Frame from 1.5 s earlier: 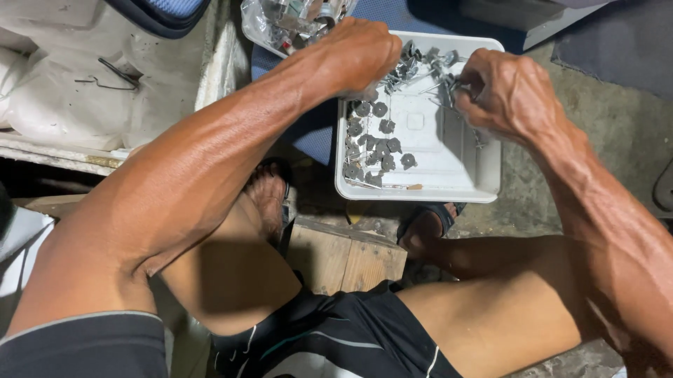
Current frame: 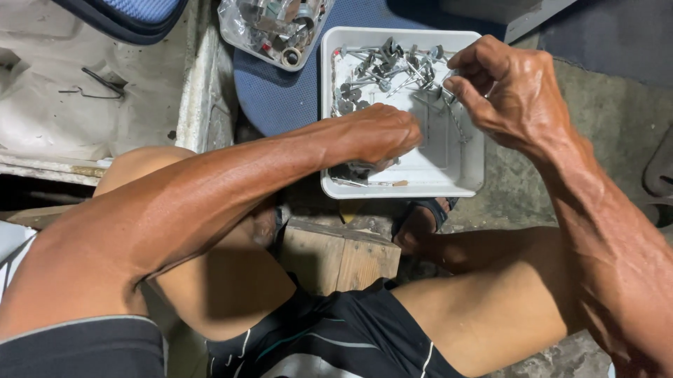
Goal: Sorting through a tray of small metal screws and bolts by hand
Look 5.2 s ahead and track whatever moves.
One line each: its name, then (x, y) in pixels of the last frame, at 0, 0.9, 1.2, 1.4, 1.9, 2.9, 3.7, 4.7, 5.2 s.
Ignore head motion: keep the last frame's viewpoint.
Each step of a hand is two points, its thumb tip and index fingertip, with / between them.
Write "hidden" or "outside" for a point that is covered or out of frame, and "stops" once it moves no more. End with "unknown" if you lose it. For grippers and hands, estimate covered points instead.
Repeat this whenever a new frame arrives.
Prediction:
silver roofing nail: (442, 86) (426, 91) (422, 92) (422, 91) (444, 98) hidden hidden hidden hidden
left hand: (412, 140)/(396, 148) (412, 72)/(411, 69) (412, 64)/(412, 65) (421, 79)/(422, 75) (380, 99)/(386, 106) (403, 128)/(395, 139) (403, 123)/(391, 135) (426, 98)/(424, 99) (369, 82)/(367, 103)
right hand: (453, 78)/(458, 72) (442, 95)/(441, 88) (434, 99)/(434, 92) (436, 93)/(442, 68) (449, 110)/(440, 97) (447, 108)/(440, 110) (450, 113)/(442, 112) (439, 111)/(442, 89) (466, 78)/(474, 73)

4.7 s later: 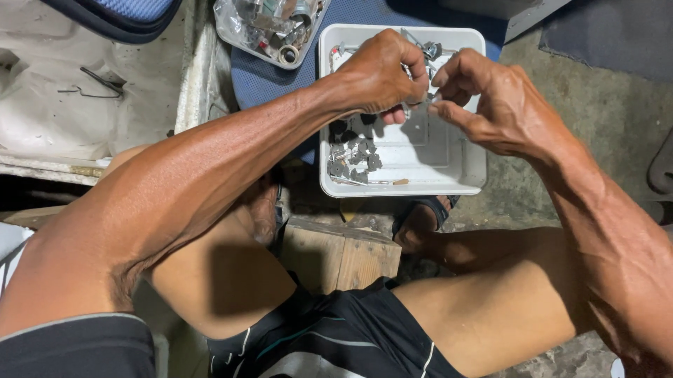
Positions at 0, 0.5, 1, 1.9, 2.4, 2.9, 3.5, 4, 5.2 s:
silver roofing nail: hidden hidden (446, 93) (413, 112) (411, 108) (410, 107) (424, 109) (427, 104) hidden
left hand: (425, 96)/(422, 97) (367, 80)/(365, 101) (343, 78)/(365, 101) (381, 81)/(388, 89) (372, 72)/(380, 80) (381, 74)/(382, 84) (377, 63)/(387, 67) (366, 51)/(370, 52) (435, 60)/(416, 76)
right hand: (437, 109)/(441, 86) (465, 75)/(473, 70) (475, 156)/(460, 127) (433, 127)/(426, 117) (430, 124)/(427, 114) (428, 122)/(427, 113) (438, 108)/(434, 104) (455, 104)/(433, 84) (451, 72)/(467, 60)

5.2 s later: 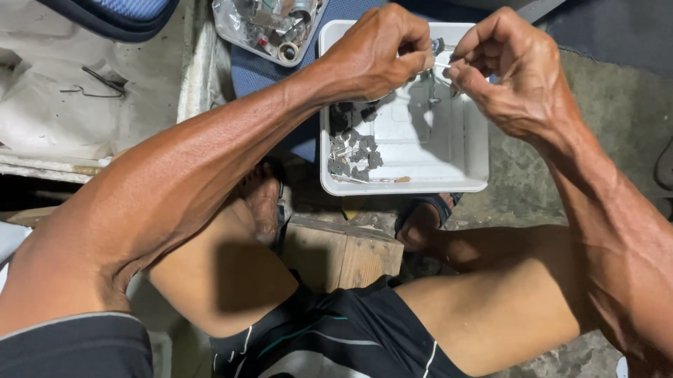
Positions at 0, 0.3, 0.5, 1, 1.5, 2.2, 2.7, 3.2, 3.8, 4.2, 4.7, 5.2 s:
silver roofing nail: (442, 66) (426, 88) (439, 84) (427, 100) (403, 100) (414, 86) (430, 91) (438, 108) hidden hidden hidden hidden
silver roofing nail: hidden hidden hidden hidden hidden hidden hidden hidden hidden (428, 90) (428, 69) (430, 87)
left hand: (434, 55)/(415, 72) (398, 89)/(393, 96) (368, 144)/(353, 152) (353, 138)/(359, 146) (392, 98)/(385, 98) (406, 81)/(402, 85) (415, 81)/(414, 91) (335, 57)/(355, 83) (367, 58)/(382, 54) (367, 60)/(386, 68) (434, 53)/(410, 70) (363, 139)/(358, 154)
right hand: (451, 67)/(467, 54) (453, 80)/(446, 88) (466, 87)/(452, 84) (446, 97)/(444, 97) (430, 107)/(421, 105) (414, 92)/(424, 88) (431, 106)/(440, 92) (446, 126)/(447, 98) (440, 119)/(439, 97) (430, 116)/(436, 101) (426, 79)/(433, 66) (430, 91)/(436, 80)

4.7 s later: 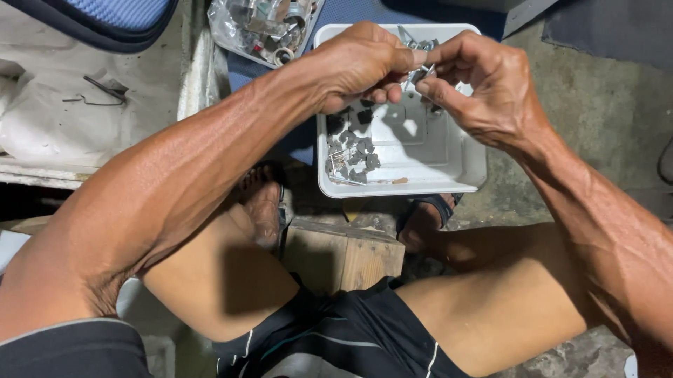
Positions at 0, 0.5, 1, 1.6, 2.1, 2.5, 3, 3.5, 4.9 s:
silver roofing nail: (424, 72) (425, 90) (423, 95) (414, 92) (423, 94) (439, 135) stops
silver roofing nail: hidden hidden hidden hidden hidden hidden hidden (441, 88) (439, 45)
left hand: (429, 56)/(406, 73) (362, 142)/(357, 157) (399, 112)/(397, 111) (409, 92)/(407, 85) (419, 92)/(421, 91) (351, 48)/(363, 64) (349, 70)/(355, 93) (356, 83)/(363, 99) (421, 54)/(409, 49)
right hand: (422, 82)/(428, 69) (426, 93)/(432, 82) (427, 102)/(429, 88) (419, 101)/(421, 86) (417, 104)/(439, 94) (464, 115)/(470, 97) (455, 113)/(444, 108) (467, 93)/(459, 95) (431, 47)/(443, 45)

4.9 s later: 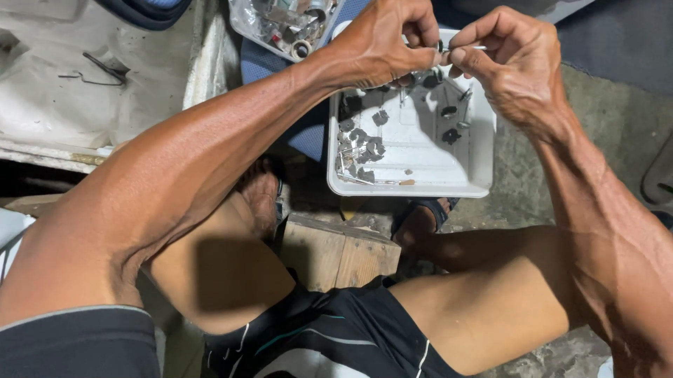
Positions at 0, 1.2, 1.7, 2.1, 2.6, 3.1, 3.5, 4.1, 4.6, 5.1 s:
silver roofing nail: (459, 49) (473, 86) hidden hidden hidden hidden hidden hidden hidden hidden
silver roofing nail: hidden hidden (466, 77) (466, 73) (459, 76) (456, 96) hidden hidden hidden hidden
left hand: (440, 56)/(429, 50) (401, 89)/(408, 95) (436, 77)/(435, 58) (448, 82)/(424, 87) (438, 71)/(423, 95) (417, 110)/(414, 97) (412, 86)/(397, 79) (442, 90)/(426, 92) (445, 102)/(444, 77) (428, 100)/(429, 83)
right hand: (450, 50)/(462, 50) (470, 100)/(470, 87) (498, 82)/(486, 75) (494, 79)/(481, 59) (467, 78)/(473, 75) (473, 99)/(474, 92) (443, 121)/(451, 108) (488, 82)/(486, 67) (465, 87)/(467, 89) (470, 106)/(471, 99)

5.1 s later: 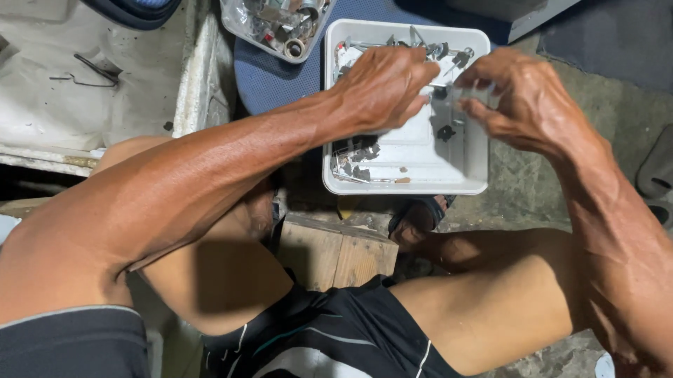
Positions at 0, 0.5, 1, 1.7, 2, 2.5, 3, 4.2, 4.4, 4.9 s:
silver roofing nail: hidden (469, 72) (459, 69) (442, 74) (459, 61) hidden hidden hidden hidden hidden
dark gray washer: hidden (442, 90) (456, 66) (438, 74) (440, 88) hidden hidden hidden hidden hidden
left hand: (422, 95)/(423, 78) (439, 84)/(434, 91) (456, 74)/(443, 81) (445, 82)/(439, 67) (431, 85)/(426, 72) (401, 75)/(417, 55) (448, 72)/(438, 69) (428, 12)/(421, 34) (420, 32)/(417, 33) (458, 66)/(444, 64)
right hand: (464, 100)/(465, 93) (476, 69)/(477, 68) (465, 66)/(471, 67) (451, 75)/(458, 67) (468, 71)/(471, 61) (455, 80)/(454, 61) (467, 51)/(478, 42) (421, 79)/(423, 85) (462, 61)/(456, 71) (446, 63)/(460, 83)

